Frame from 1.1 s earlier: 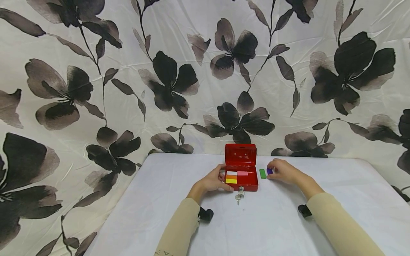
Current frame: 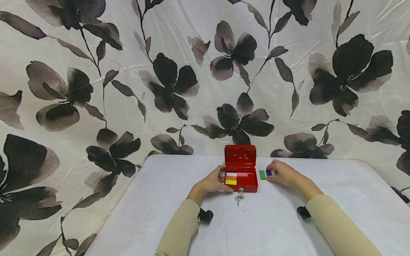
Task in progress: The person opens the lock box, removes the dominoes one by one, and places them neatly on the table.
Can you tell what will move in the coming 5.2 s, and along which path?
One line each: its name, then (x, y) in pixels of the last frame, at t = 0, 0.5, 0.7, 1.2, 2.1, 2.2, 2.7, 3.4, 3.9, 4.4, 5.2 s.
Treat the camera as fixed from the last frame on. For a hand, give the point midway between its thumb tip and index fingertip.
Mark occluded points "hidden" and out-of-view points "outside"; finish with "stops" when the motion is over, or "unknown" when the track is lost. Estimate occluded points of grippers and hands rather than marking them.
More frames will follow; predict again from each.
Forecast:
right hand: (259, 174) (259, 174) (259, 174) (261, 173) (251, 173) (249, 174) (241, 175) (238, 176) (238, 178) stops

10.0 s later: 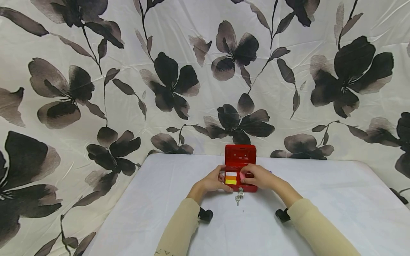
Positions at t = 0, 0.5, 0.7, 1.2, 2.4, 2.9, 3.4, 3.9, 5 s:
pink domino: (243, 176) (246, 174) (249, 173) (260, 171) (276, 174) stops
right hand: (235, 176) (239, 174) (241, 173) (252, 171) (267, 175) (266, 175) (267, 175) stops

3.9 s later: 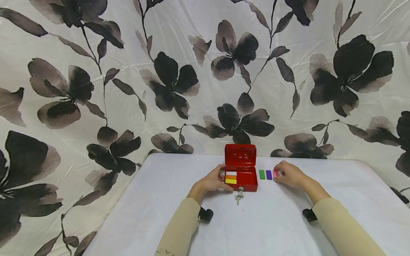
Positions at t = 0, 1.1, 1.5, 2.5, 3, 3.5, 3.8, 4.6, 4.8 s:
right hand: (267, 175) (269, 175) (263, 172) (238, 174) (233, 175) (230, 176) (231, 176) (226, 176) (227, 177)

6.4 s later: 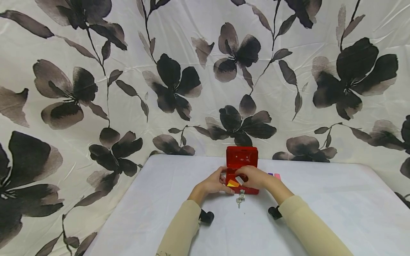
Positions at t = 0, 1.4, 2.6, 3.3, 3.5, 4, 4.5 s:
white domino: (240, 181) (240, 181) (245, 176) (258, 173) (261, 173) (271, 173) (281, 173)
right hand: (232, 180) (233, 181) (237, 177) (249, 174) (253, 174) (263, 174) (272, 174)

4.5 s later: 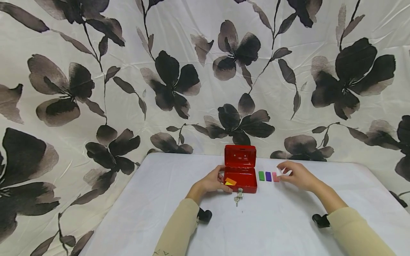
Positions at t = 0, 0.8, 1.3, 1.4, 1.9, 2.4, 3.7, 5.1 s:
right hand: (270, 173) (274, 176) (273, 176) (273, 176) (273, 176) (273, 176) (269, 175) (233, 175)

